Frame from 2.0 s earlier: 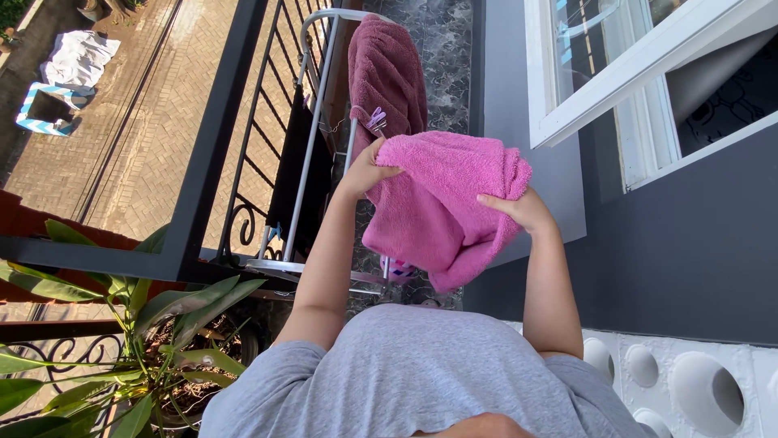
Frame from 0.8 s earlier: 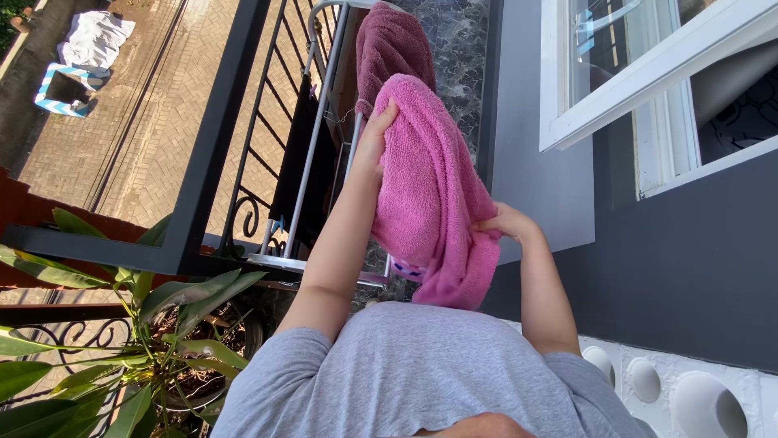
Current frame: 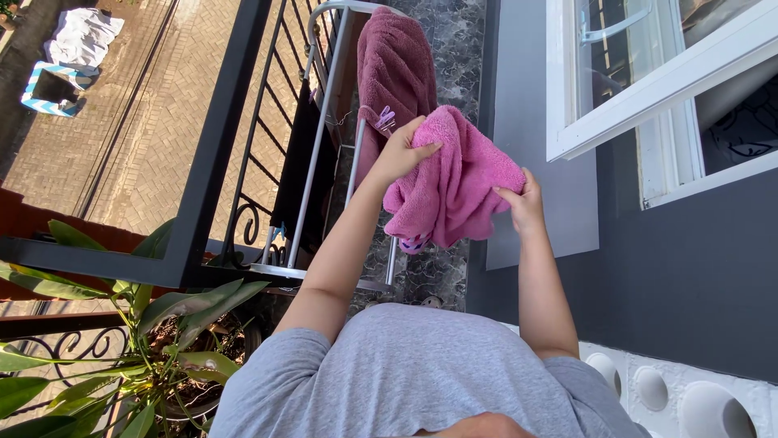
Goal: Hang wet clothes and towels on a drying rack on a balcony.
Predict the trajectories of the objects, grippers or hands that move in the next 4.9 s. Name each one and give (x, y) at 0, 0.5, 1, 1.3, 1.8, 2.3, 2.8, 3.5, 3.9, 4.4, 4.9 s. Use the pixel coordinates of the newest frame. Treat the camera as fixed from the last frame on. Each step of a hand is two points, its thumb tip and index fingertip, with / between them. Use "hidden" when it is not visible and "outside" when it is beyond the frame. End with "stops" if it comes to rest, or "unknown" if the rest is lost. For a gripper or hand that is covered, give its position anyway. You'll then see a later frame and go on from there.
bright pink towel: (450, 180) (449, 204) (449, 197) (411, 225) (385, 247) (386, 249) (386, 253) (418, 237) stops
blue clothespin: (276, 231) (276, 231) (276, 231) (276, 231) (276, 231) (276, 231) (238, 240) (211, 245) (218, 246) (227, 252) (235, 257)
left hand: (441, 144)/(441, 127) (446, 117)/(454, 103) (403, 189)/(430, 182) (396, 214)/(416, 202) (342, 242)/(367, 220) (367, 250)/(366, 253) (280, 229)/(282, 239) (267, 237)/(270, 237) (279, 246)/(275, 249) (286, 260)/(283, 269) (280, 263)/(281, 276)
right hand: (492, 186)/(499, 168) (489, 202)/(454, 171) (475, 173)/(445, 162) (402, 182)/(386, 187) (346, 195)/(341, 210) (356, 226)/(354, 200) (350, 220)/(354, 207) (262, 224)/(261, 223) (260, 235)/(259, 233) (258, 243)/(255, 237) (266, 250)/(262, 244)

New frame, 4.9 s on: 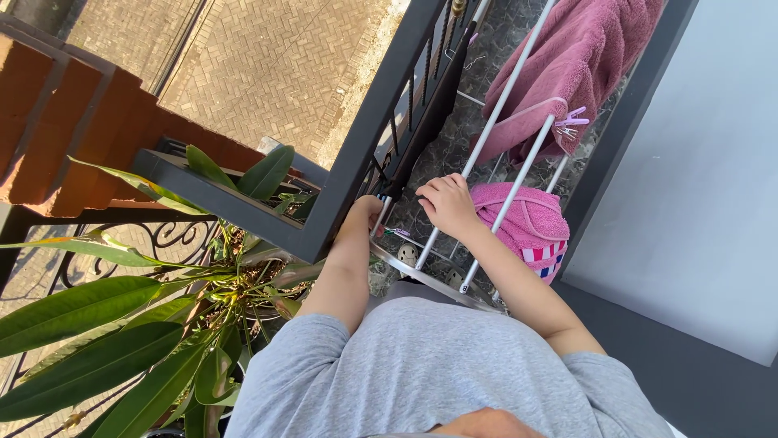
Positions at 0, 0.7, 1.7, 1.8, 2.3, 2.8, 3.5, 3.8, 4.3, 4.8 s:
black garment: (428, 128) (428, 128) (428, 128) (428, 128) (428, 128) (428, 128) (455, 75) (469, 50) (456, 73) (443, 90)
blue clothespin: (383, 198) (431, 152) (605, 116) (608, 115) (606, 93) (583, 77) (581, 51) stops
left hand: (389, 201)/(384, 212) (439, 150)/(443, 148) (552, 115)/(550, 121) (552, 112)/(553, 114) (561, 100)/(565, 94) (557, 107)/(556, 105) (468, 44)/(464, 40) (462, 64)/(460, 60) (451, 82)/(444, 80) (453, 106)/(445, 107)
right hand: (421, 202)/(420, 195) (439, 171)/(440, 153) (583, 137)/(587, 131) (582, 137)/(588, 130) (577, 115)/(583, 107) (561, 103)/(578, 78) (501, 47)/(505, 35) (501, 58)/(503, 45) (498, 51)/(498, 39) (454, 100)/(450, 101)

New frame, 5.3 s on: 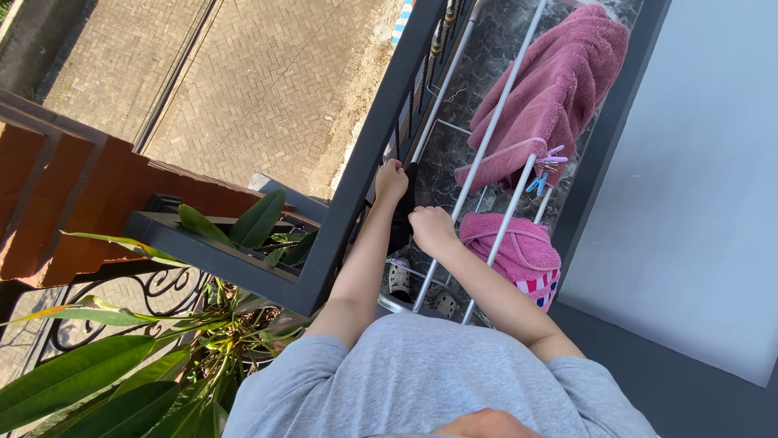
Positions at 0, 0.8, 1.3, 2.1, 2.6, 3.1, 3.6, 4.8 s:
black garment: (404, 209) (404, 210) (417, 208) (420, 191) (571, 192) (651, 236) (542, 249) (570, 280)
purple clothespin: (387, 159) (398, 180) (427, 146) (403, 140) (435, 153) (472, 169) (517, 188) (575, 212)
left hand: (401, 165)/(400, 163) (405, 161)/(407, 162) (440, 145)/(432, 133) (424, 139)/(424, 137) (577, 210)/(572, 182) (687, 243)/(688, 207) (543, 177)/(527, 157) (574, 186)/(552, 181)
right hand: (421, 227)/(417, 225) (421, 236)/(419, 235) (419, 236)/(418, 235) (464, 162)/(458, 156) (704, 208)/(703, 196) (620, 281)/(694, 241) (563, 266)/(582, 226) (567, 211)/(562, 206)

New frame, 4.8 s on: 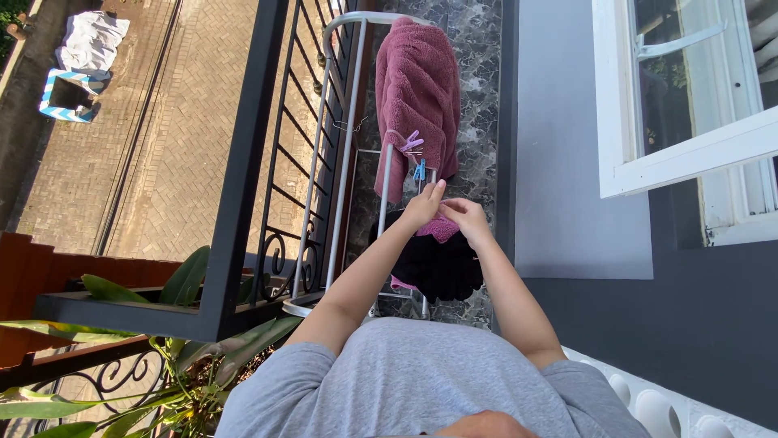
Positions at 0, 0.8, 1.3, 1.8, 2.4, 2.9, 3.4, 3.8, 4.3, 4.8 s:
bright pink towel: (435, 231) (435, 231) (435, 231) (435, 231) (430, 234) (412, 319) outside outside outside outside
black garment: (435, 262) (435, 262) (435, 262) (435, 262) (442, 285) (473, 293) outside outside outside outside
purple clothespin: (440, 204) (439, 177) (438, 175) (429, 172) (429, 172) (429, 172) (429, 172) (429, 172) hidden hidden
left hand: (443, 183)/(433, 184) (420, 166)/(413, 175) (419, 167)/(412, 176) (417, 184)/(383, 182) (408, 211)/(393, 212) (370, 216)/(387, 206) (298, 410)/(326, 356) outside outside outside
right hand: (440, 206)/(439, 203) (433, 191)/(436, 182) (430, 193)/(437, 177) (423, 257)/(428, 201) (423, 233)/(429, 202) (486, 184)/(473, 162) (399, 305)/(387, 316) outside outside outside

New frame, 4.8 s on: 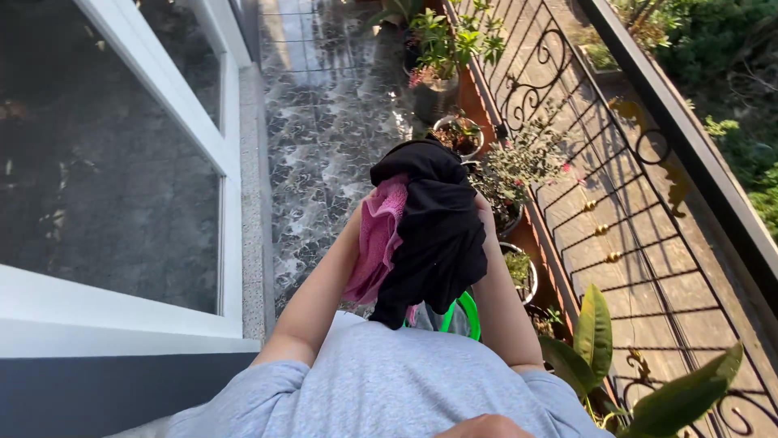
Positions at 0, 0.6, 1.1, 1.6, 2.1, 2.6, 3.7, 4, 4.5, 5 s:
bright pink towel: (379, 237) (400, 234) (413, 235) (397, 242) (399, 264) (415, 230) (431, 195) (449, 180) (471, 135) (475, 151)
black garment: (432, 229) (444, 221) (455, 216) (432, 223) (436, 241) (453, 219) (464, 219) (475, 210) (499, 186) (484, 191)
left hand: (391, 182)/(402, 171) (368, 179)/(383, 169) (394, 208)/(392, 192) (408, 237)/(408, 227) (414, 238)/(409, 226) (350, 242)/(347, 227) (429, 182)/(421, 170) (454, 163)/(442, 148) (431, 138)/(427, 139) (448, 170)/(427, 145)
right hand: (466, 191)/(459, 187) (463, 186)/(454, 187) (473, 174)/(458, 175) (446, 185)/(440, 186) (443, 203)/(432, 184) (458, 187)/(446, 182) (466, 216)/(477, 201) (481, 219)/(491, 204) (522, 203)/(537, 195) (492, 214)/(505, 216)

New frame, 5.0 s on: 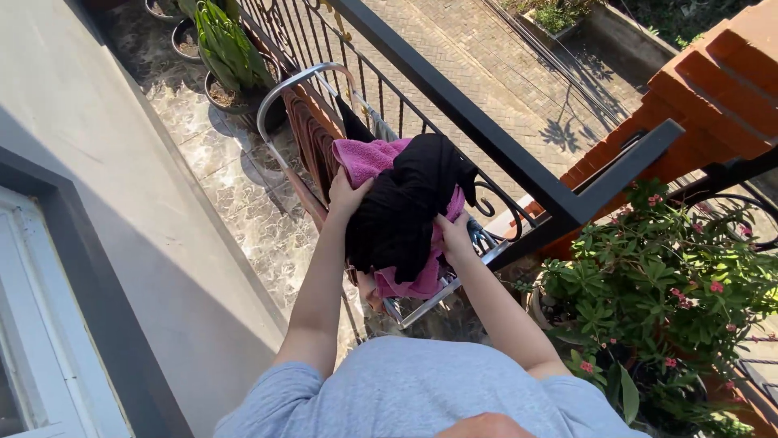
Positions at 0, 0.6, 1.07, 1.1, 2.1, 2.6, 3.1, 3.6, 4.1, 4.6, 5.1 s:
bright pink towel: (374, 170) (739, 253) (739, 253) (739, 253) hidden hidden hidden hidden hidden hidden hidden
black garment: (407, 204) outside outside outside hidden hidden hidden hidden hidden hidden hidden
left hand: (373, 178)/(342, 158) (682, 408)/(739, 380) outside outside outside outside outside outside outside outside outside
right hand: (434, 211)/(451, 204) (641, 424)/outside outside outside outside outside outside outside outside outside outside

